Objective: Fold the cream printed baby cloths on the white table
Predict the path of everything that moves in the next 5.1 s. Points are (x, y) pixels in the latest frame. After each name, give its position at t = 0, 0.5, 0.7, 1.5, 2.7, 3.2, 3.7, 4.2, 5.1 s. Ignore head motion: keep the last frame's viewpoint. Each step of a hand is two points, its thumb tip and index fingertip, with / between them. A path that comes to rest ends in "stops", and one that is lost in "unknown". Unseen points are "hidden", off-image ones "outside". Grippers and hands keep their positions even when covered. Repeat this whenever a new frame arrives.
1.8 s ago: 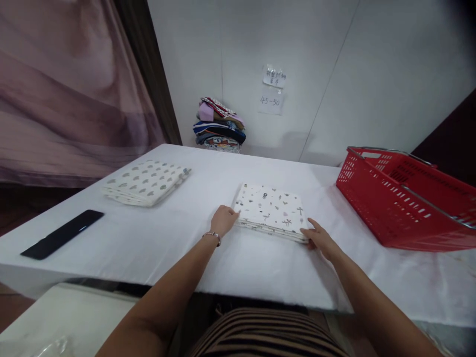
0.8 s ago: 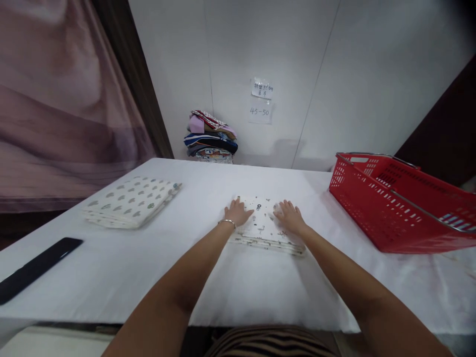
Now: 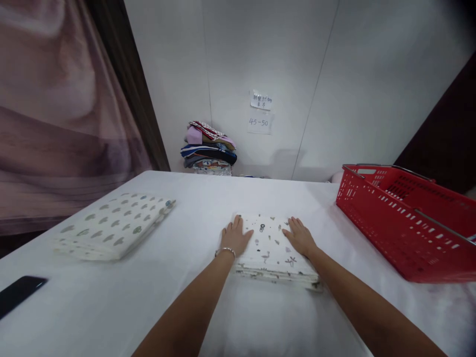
left hand: (251, 230)/(242, 219) (251, 231)/(242, 219) (252, 231)/(242, 220) (257, 257)/(251, 241) (259, 261)/(252, 244) (252, 279)/(250, 252) (239, 273)/(250, 260) (253, 278)/(258, 267) (231, 272)/(236, 258)
right hand: (284, 231)/(288, 220) (273, 247)/(275, 232) (270, 258)/(272, 240) (271, 250)/(273, 237) (294, 261)/(294, 248) (291, 278)/(290, 254) (293, 287)/(287, 262) (284, 285)/(274, 267) (319, 260)/(316, 249)

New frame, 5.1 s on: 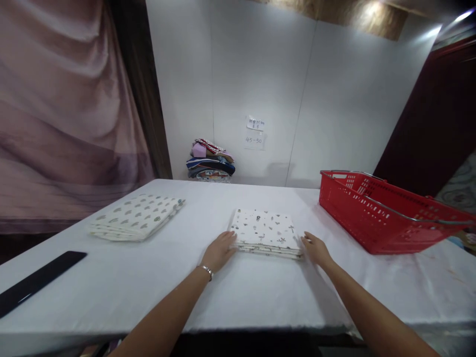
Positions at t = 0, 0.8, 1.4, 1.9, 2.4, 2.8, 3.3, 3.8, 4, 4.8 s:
folded cream cloth with small mixed prints: (265, 232) (266, 233) (267, 232) (266, 235) (260, 223) (260, 219) stops
left hand: (234, 246)/(238, 238) (238, 240)/(233, 239) (239, 218)/(229, 219) unknown
right hand: (302, 237)/(301, 232) (294, 237)/(301, 233) (291, 220)/(295, 219) (287, 216)/(291, 212) (280, 210)/(286, 207) (287, 225)/(285, 222) (279, 233)/(275, 233) (279, 231)/(275, 232) (281, 230)/(277, 231) (277, 233)/(274, 236)

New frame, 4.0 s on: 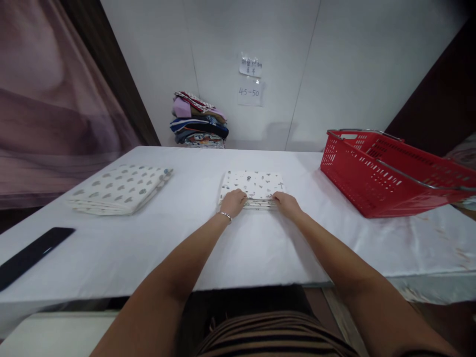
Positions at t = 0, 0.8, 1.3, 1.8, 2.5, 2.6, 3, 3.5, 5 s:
left hand: (245, 198)/(247, 200) (249, 201)/(248, 206) (248, 199)/(249, 202) (244, 201)/(247, 204) (244, 204)/(249, 204) (244, 206)/(248, 205) (246, 207)/(250, 205) (221, 212)/(229, 203) (232, 208)/(238, 202)
right hand: (276, 199)/(271, 200) (271, 202)/(268, 204) (270, 201)/(267, 202) (272, 202)/(269, 204) (272, 206)/(266, 204) (272, 207)/(266, 204) (268, 211)/(259, 204) (270, 214)/(260, 206) (283, 213)/(277, 201)

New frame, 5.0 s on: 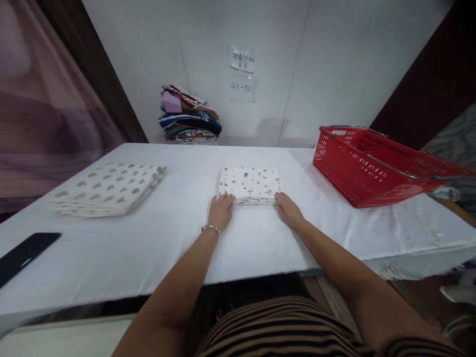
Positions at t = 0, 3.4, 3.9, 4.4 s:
folded cream cloth with small mixed prints: (251, 184) (264, 189) (271, 194) (268, 193)
left hand: (231, 204)/(237, 198) (241, 189)/(234, 190) (233, 189)/(229, 190) (235, 192)/(232, 190)

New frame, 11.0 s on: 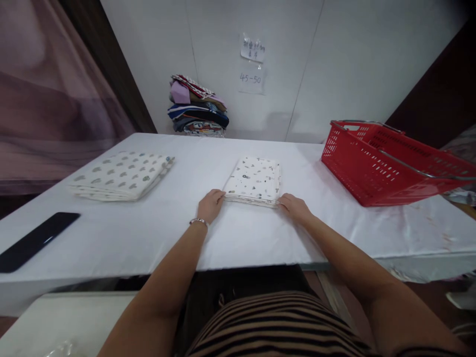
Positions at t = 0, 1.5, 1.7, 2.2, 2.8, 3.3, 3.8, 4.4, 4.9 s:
left hand: (223, 197)/(226, 194) (240, 195)/(242, 195) (240, 194)/(241, 195) (245, 200)/(248, 202) (247, 199)/(249, 201) (246, 200)/(249, 201) (231, 197)/(234, 199) (223, 199)/(229, 199) (223, 199)/(228, 197)
right hand: (281, 204)/(278, 203) (263, 197)/(263, 199) (260, 200)/(259, 198) (259, 197)/(262, 202) (258, 197)/(260, 200) (257, 203)/(260, 200) stops

